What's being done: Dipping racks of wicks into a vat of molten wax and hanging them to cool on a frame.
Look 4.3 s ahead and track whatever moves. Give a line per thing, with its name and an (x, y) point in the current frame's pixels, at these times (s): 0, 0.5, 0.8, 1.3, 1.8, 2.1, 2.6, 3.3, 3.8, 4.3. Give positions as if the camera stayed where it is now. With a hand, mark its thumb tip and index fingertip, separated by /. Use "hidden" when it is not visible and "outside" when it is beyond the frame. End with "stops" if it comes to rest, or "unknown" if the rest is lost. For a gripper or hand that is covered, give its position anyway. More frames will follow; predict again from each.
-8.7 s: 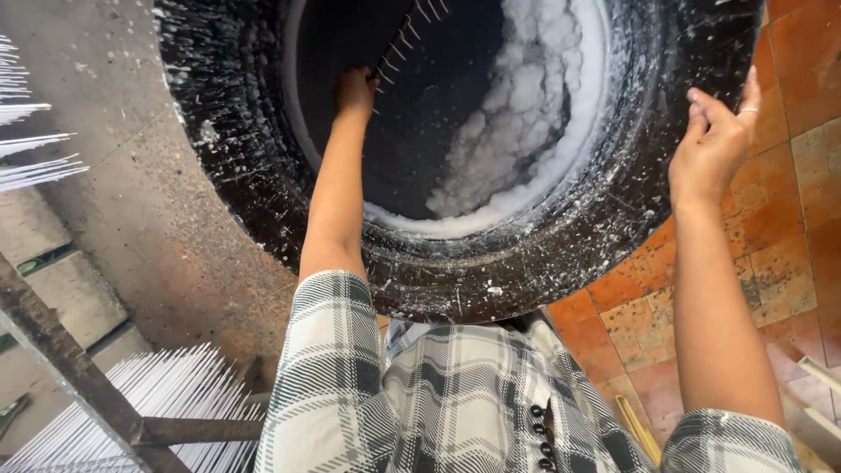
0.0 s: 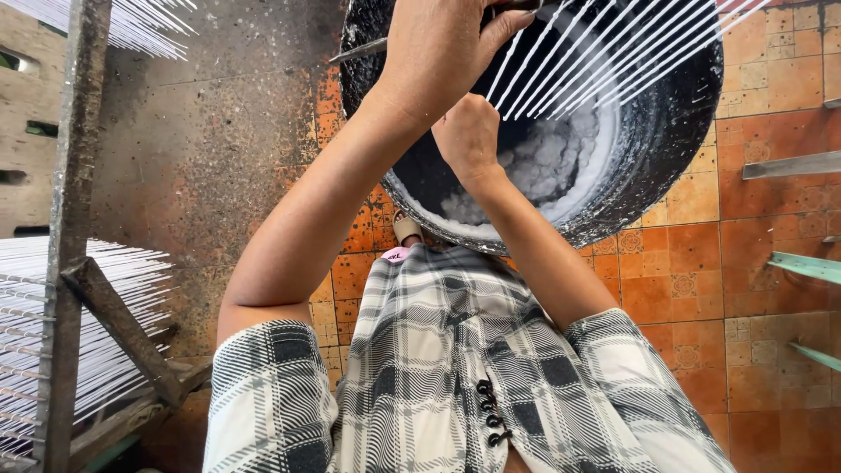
wooden rod with hanging wicks: hidden hidden hidden (523, 10) (540, 20) (562, 36) (569, 46) (540, 45) stops
right hand: (450, 108)/(456, 126) (454, 160)/(468, 150) (596, 213)/(632, 180) (590, 243)/(646, 225) (502, 114)/(514, 84) (497, 83)/(513, 56) (503, 94)/(516, 69) (506, 191)/(505, 176) (483, 136)/(489, 96) (505, 221)/(503, 205)

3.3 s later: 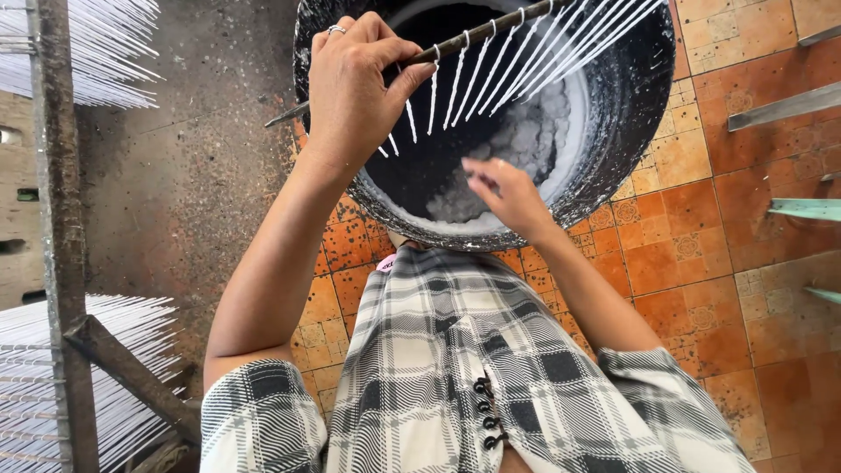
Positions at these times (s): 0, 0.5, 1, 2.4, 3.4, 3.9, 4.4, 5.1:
wooden rod with hanging wicks: (463, 46) (465, 49) (461, 46) (511, 71) hidden hidden (435, 15) (440, 75)
left hand: (434, 67)/(423, 59) (434, 70)/(422, 61) (429, 68)/(421, 58) (486, 81)/(482, 52) unknown
right hand: (472, 188)/(470, 174) (437, 139)/(436, 99) (480, 217)/(476, 201) (569, 67)/(558, 49) (541, 161)/(554, 170) (543, 169)/(552, 185) (549, 173)/(563, 143) (546, 163)/(556, 141)

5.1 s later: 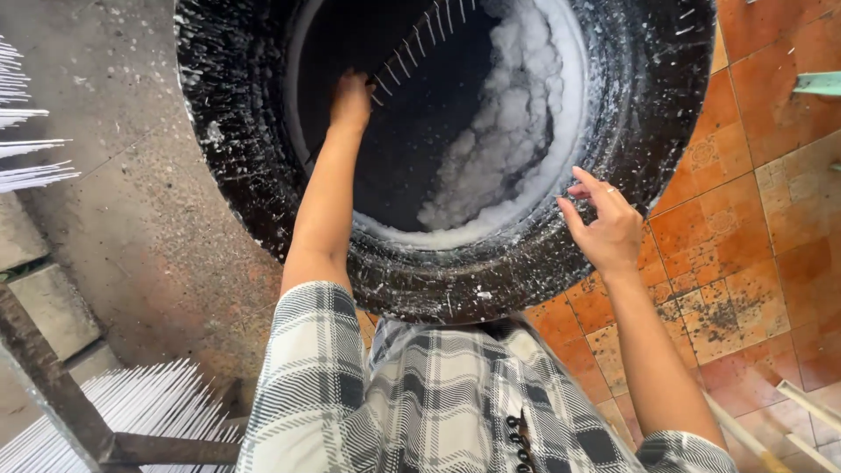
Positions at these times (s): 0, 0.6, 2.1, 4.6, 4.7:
left hand: (375, 88)/(368, 86) (371, 90)/(365, 86) (362, 81)/(354, 75) unknown
right hand: (564, 198)/(574, 171) (559, 190)/(572, 164) (560, 203)/(573, 175) (573, 264)/(566, 274) (583, 261)/(575, 272)

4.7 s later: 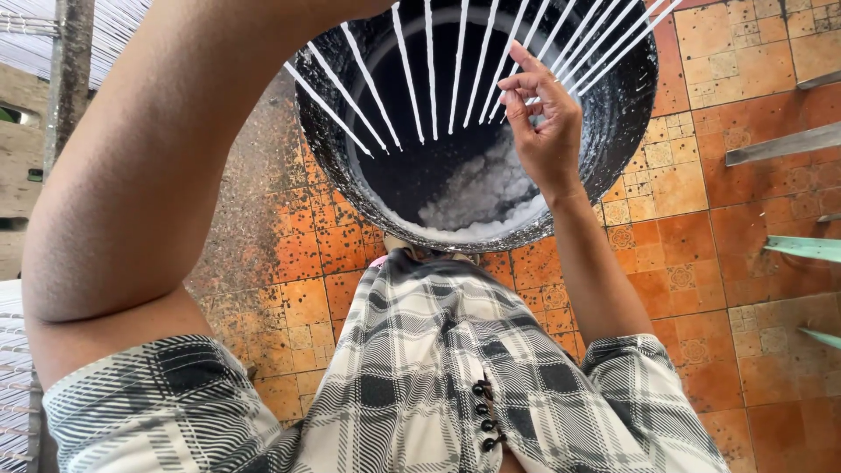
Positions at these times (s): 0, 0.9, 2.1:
right hand: (511, 96)/(504, 93) (539, 185)/(556, 164) (544, 172)/(557, 156)

